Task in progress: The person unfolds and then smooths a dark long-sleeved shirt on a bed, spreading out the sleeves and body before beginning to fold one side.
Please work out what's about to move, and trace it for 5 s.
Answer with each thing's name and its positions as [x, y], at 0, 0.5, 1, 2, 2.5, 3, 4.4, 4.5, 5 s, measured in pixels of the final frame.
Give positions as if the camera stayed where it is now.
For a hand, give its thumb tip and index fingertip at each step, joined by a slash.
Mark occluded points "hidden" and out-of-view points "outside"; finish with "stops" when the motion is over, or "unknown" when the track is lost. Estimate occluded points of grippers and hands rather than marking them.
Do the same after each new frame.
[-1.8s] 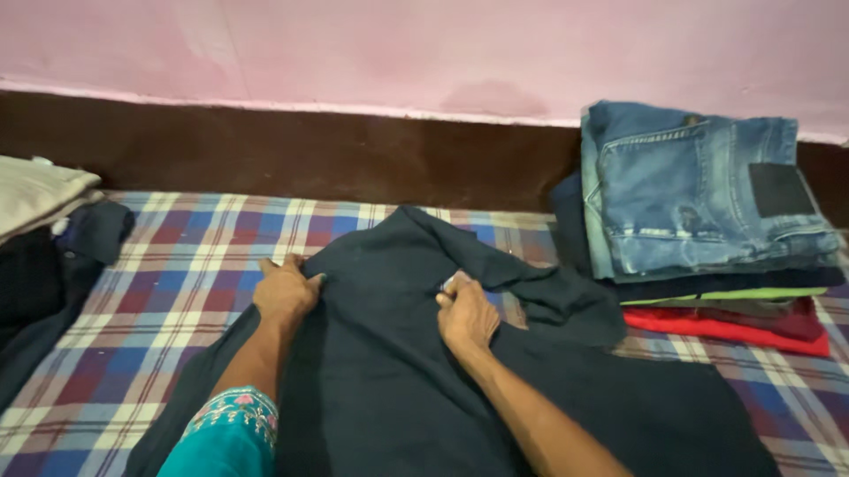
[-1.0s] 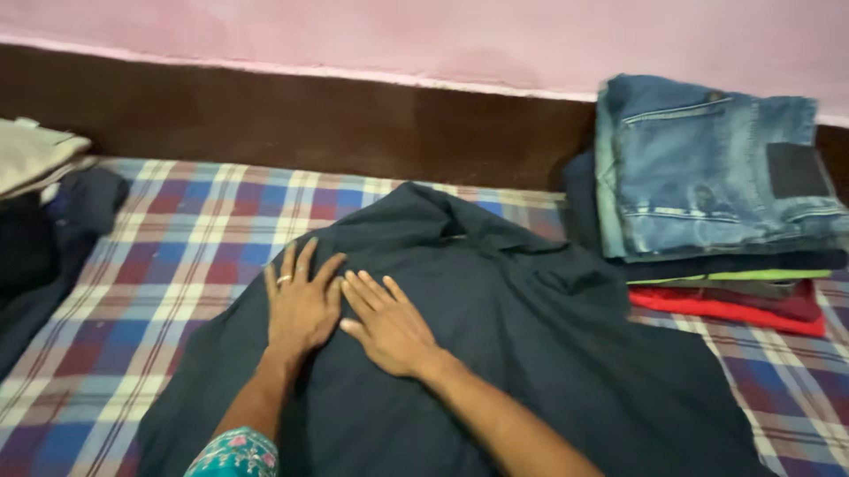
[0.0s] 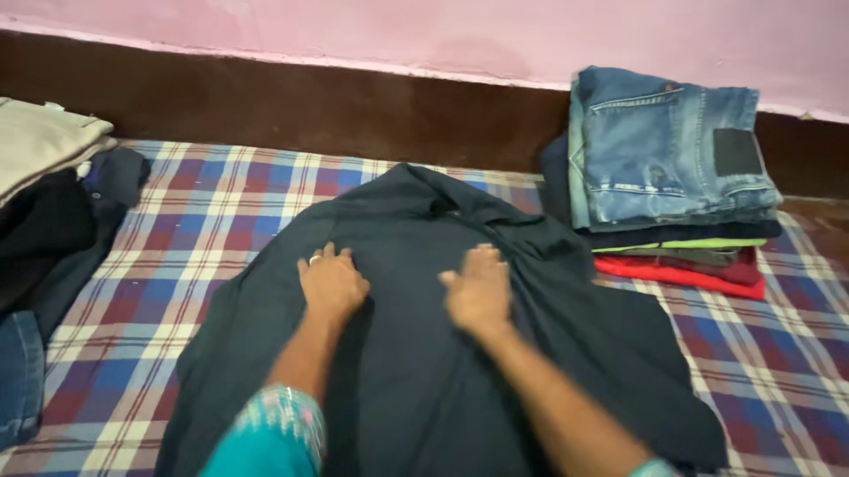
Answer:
dark long-sleeved shirt: [405, 351] [412, 339] [427, 334] [432, 375] [426, 363] [424, 349] [436, 366] [430, 375] [428, 373]
left hand: [369, 287]/[361, 260] [364, 316]/[345, 287] [392, 350]/[374, 316] [365, 419]/[352, 405] outside outside outside/[445, 426] outside/[443, 426] [481, 460]/[461, 406]
right hand: [445, 276]/[477, 250] [461, 298]/[485, 265] [469, 319]/[498, 287] outside outside [652, 442]/[687, 435] [553, 421]/[569, 379] [501, 470]/[504, 414] [585, 373]/[576, 368]

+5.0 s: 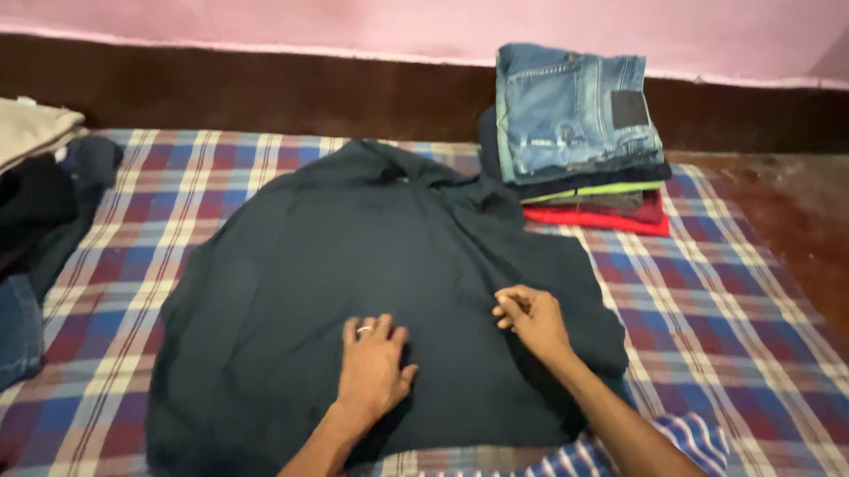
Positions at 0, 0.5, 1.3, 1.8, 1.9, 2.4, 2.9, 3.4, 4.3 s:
dark long-sleeved shirt: [371, 307] [365, 305] [358, 299] [369, 296] [372, 291] [362, 293] [375, 293] [360, 297] [369, 281]
left hand: [417, 371]/[400, 332] [424, 312]/[424, 258] [415, 290]/[416, 206] [406, 224]/[413, 192] [406, 225]/[415, 189] [406, 222]/[414, 182] [402, 218]/[412, 195] [424, 228]/[416, 202] [423, 253]/[413, 230]
right hand: [503, 297]/[497, 296] [546, 254]/[560, 242] [566, 221]/[575, 217] [542, 214]/[541, 206] [495, 207]/[499, 190] [470, 123]/[471, 106] [425, 252]/[422, 221] [453, 234]/[466, 211] [450, 255]/[459, 224]

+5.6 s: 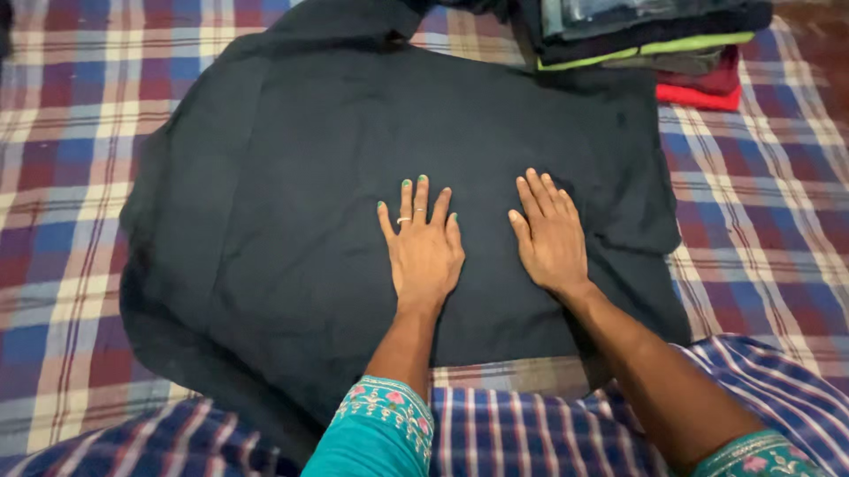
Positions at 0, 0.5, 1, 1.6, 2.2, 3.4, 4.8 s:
left hand: [453, 216]/[443, 186] [459, 218]/[444, 186] [449, 224]/[444, 187] [447, 224]/[442, 191] [447, 224]/[441, 191] [448, 223]/[441, 184] [566, 327]/[555, 315]
right hand: [513, 211]/[522, 177] [509, 205]/[519, 168] [458, 246]/[460, 203] [457, 247]/[459, 205] [459, 247]/[458, 204] [498, 227]/[501, 188] [615, 253]/[654, 265]

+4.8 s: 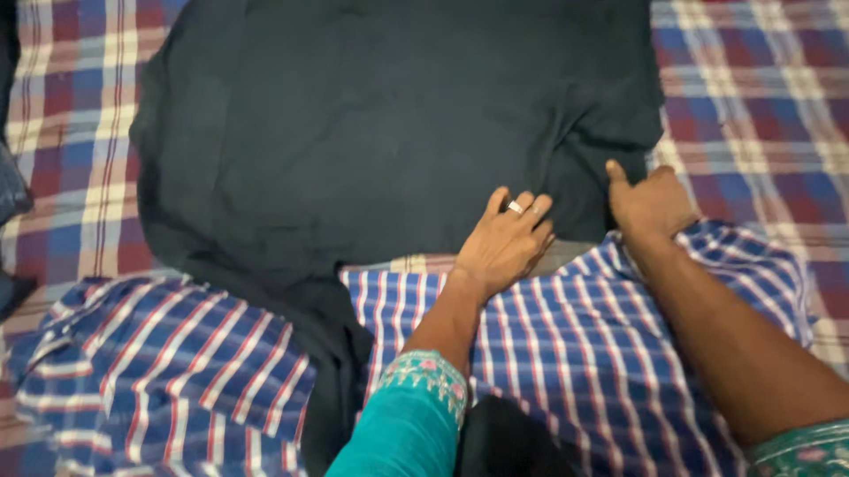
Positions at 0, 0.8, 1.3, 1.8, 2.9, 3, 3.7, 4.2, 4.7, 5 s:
dark long-sleeved shirt: [391, 106] [401, 104] [403, 112] [399, 109] [385, 111] [384, 111] [399, 103] [406, 100] [413, 98] [418, 88]
left hand: [555, 239]/[545, 230] [569, 255]/[569, 223] [533, 188]/[533, 186] [492, 165]/[463, 124] [496, 143]/[484, 98] [501, 147]/[488, 98] [464, 160]/[439, 129] [425, 181]/[393, 150] [446, 198]/[410, 163] [431, 192]/[388, 161]
right hand: [614, 170]/[655, 182] [634, 181]/[708, 178] [614, 157]/[618, 135] [616, 147]/[662, 124] [613, 124]/[650, 82] [614, 124]/[653, 89] [541, 169]/[576, 135] [587, 170]/[636, 154] [594, 185]/[651, 172] [608, 199]/[653, 183]

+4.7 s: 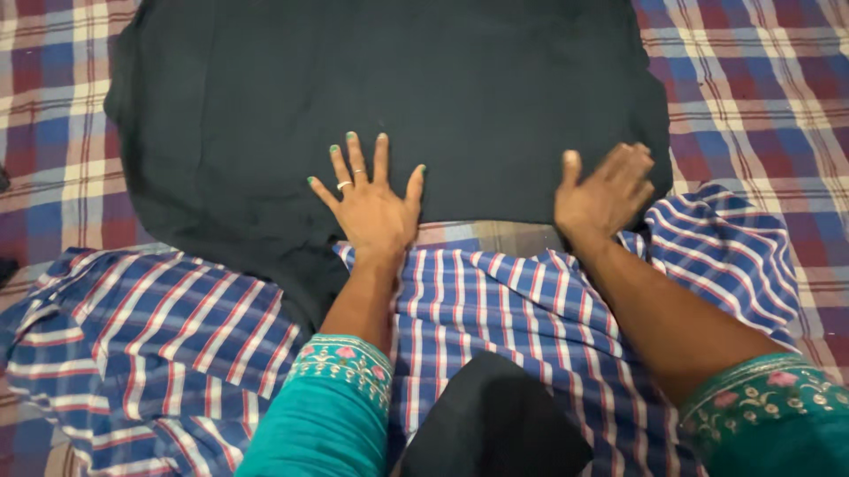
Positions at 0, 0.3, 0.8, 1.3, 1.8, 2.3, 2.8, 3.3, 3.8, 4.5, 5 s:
dark long-sleeved shirt: [385, 66] [390, 55] [377, 63] [377, 53] [377, 47] [378, 59] [370, 46] [371, 34] [370, 34] [365, 34] [371, 44]
left hand: [423, 169]/[385, 135] [406, 164]/[362, 133] [443, 231]/[454, 201] [454, 182]/[452, 171] [396, 166]/[396, 162] [408, 99]/[397, 105] [407, 72]/[389, 84] [401, 63]/[383, 77] [406, 74]/[393, 63] [467, 121]/[435, 78] [458, 128]/[426, 83]
right hand: [570, 153]/[626, 139] [584, 167]/[628, 150] [591, 203]/[600, 189] [566, 214]/[579, 179] [625, 164]/[634, 147] [635, 122]/[639, 124] [637, 82]/[654, 111] [646, 55]/[663, 78] [629, 63]/[652, 72] [564, 112]/[587, 66] [475, 108]/[490, 63]

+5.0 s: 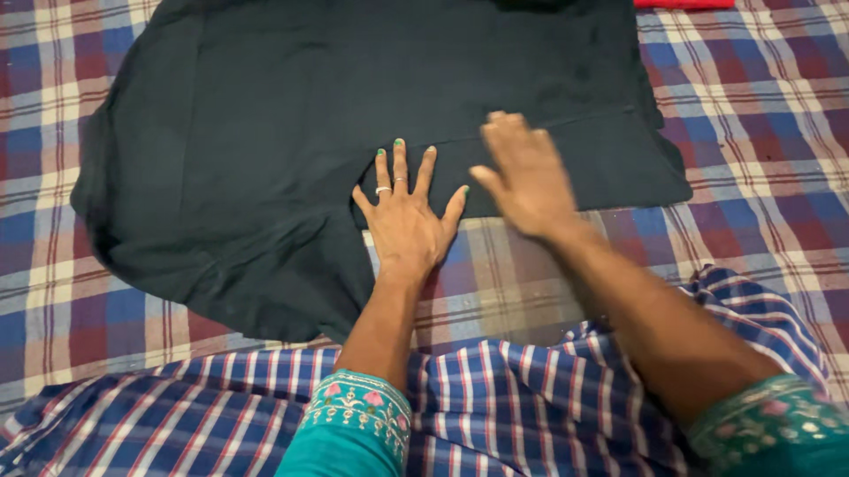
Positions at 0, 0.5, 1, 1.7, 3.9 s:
dark long-sleeved shirt: [371, 117] [376, 116] [383, 115] [366, 135] [361, 143]
left hand: [462, 193]/[427, 149] [460, 191]/[433, 145] [457, 189]/[429, 149] [232, 290]/[241, 257] [147, 211]/[133, 213]
right hand: [478, 173]/[492, 127] [454, 167]/[464, 125] [526, 158]/[562, 121] [383, 215]/[392, 171] outside

